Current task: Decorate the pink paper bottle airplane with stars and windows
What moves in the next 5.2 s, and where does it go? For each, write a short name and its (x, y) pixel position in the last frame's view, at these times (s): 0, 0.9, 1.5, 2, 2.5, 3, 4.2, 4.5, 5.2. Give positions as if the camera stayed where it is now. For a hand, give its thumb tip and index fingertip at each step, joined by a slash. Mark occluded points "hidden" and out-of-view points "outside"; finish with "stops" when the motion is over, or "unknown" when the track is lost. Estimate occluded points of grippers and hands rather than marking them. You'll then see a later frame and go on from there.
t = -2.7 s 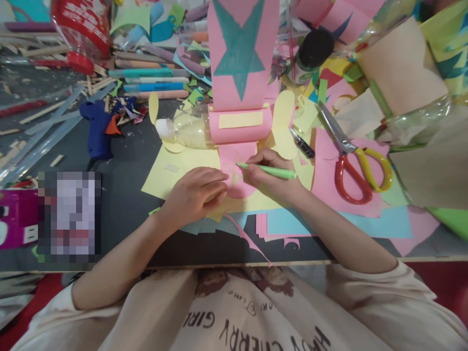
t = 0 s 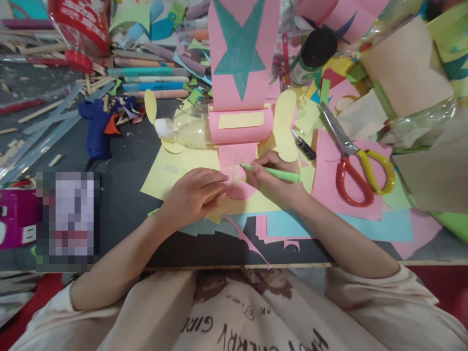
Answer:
right hand: (248, 168)/(255, 177) (248, 171)/(247, 167) (242, 177)/(247, 178) (243, 174)/(250, 178) (244, 171)/(254, 179) (246, 169)/(253, 176) (247, 165)/(256, 175) stops

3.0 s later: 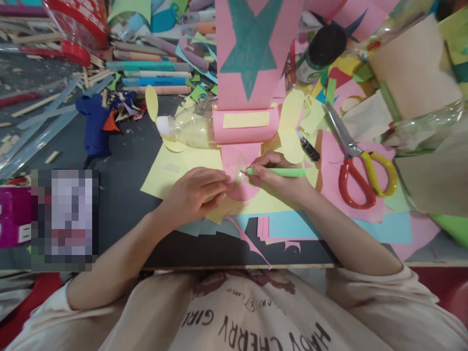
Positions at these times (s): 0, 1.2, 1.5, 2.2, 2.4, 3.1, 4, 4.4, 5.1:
right hand: (249, 169)/(255, 176) (250, 165)/(258, 176) (252, 165)/(259, 173) (253, 166)/(260, 173) (255, 164)/(261, 172) (253, 166)/(260, 174) (255, 163)/(263, 172) (257, 166)/(263, 173) (259, 166)/(266, 173)

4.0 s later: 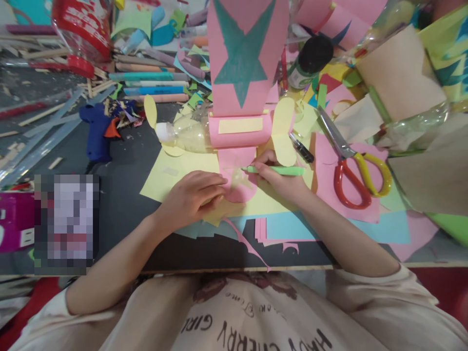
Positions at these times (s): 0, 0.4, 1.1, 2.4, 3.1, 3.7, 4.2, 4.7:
light green marker: (274, 171) (274, 170) (277, 171) (278, 168) (284, 165) (278, 172) stops
right hand: (251, 166)/(259, 174) (253, 168)/(259, 176) (255, 168)/(262, 176) (251, 162)/(261, 171) (258, 156)/(262, 165) (252, 172)/(258, 177) stops

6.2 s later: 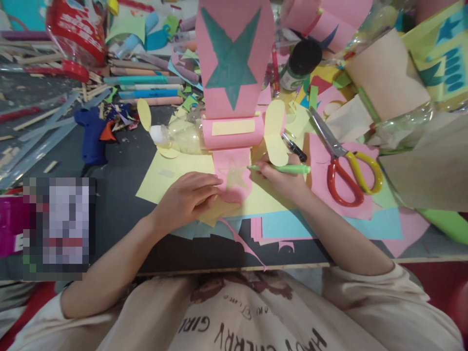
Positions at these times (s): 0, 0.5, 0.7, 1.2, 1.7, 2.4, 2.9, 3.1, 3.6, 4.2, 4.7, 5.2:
light green marker: (279, 169) (280, 170) (273, 169) (265, 163) (262, 164) (263, 165) (265, 165) (263, 164) (262, 167) (249, 177) (253, 177) (257, 174)
right hand: (257, 166)/(270, 174) (253, 169)/(258, 176) (245, 170)/(249, 174) (239, 161)/(245, 163) (238, 165)/(244, 169) (240, 166)/(246, 172) (242, 164)/(248, 171) (244, 165)/(248, 171) (241, 166)/(246, 174) (228, 180)/(224, 178) (230, 177)/(229, 178) (234, 174)/(236, 175)

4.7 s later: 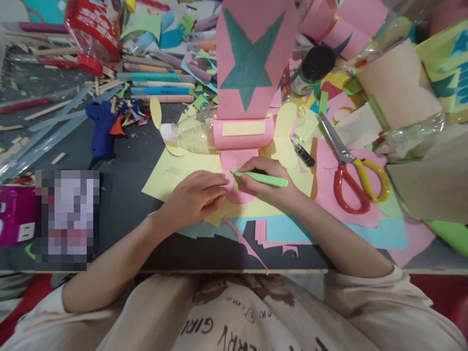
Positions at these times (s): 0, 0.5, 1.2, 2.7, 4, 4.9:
right hand: (237, 177)/(235, 178) (241, 174)/(243, 175) (237, 180)/(235, 179) (243, 177)/(244, 183) (242, 176)/(244, 180) (243, 176)/(247, 182)

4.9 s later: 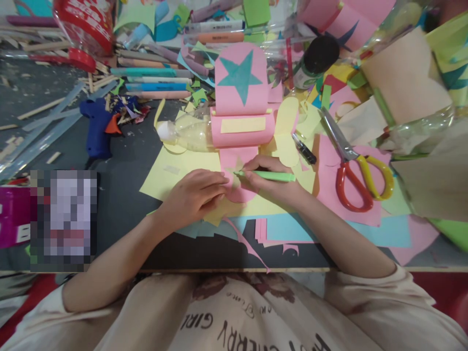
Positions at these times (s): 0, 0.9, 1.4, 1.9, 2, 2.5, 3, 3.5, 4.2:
light green marker: (266, 175) (287, 163) (282, 174) (326, 170) (353, 136) (307, 129) (309, 130) (286, 183) (248, 203)
pink paper and bottle airplane: (238, 131) (238, 131) (238, 131) (238, 131) (238, 131) (230, 127) (232, 125) (231, 117) (231, 117)
clear marker cap: (171, 170) (171, 170) (171, 170) (171, 170) (171, 170) (171, 170) (170, 168) (169, 166) (159, 182)
left hand: (223, 194)/(229, 193) (223, 194)/(230, 194) (222, 193)/(227, 195) (216, 187)/(221, 191) (216, 186)/(221, 190) (216, 187)/(221, 189) (185, 166)/(197, 166) (182, 169)/(175, 170) (172, 181)/(179, 169)
right hand: (243, 174)/(247, 181) (263, 159)/(266, 165) (257, 167)/(260, 180) (279, 168)/(268, 148) (313, 145)/(338, 117) (270, 148)/(289, 107) (276, 140)/(297, 104) (275, 182)/(265, 176) (227, 212)/(216, 189)

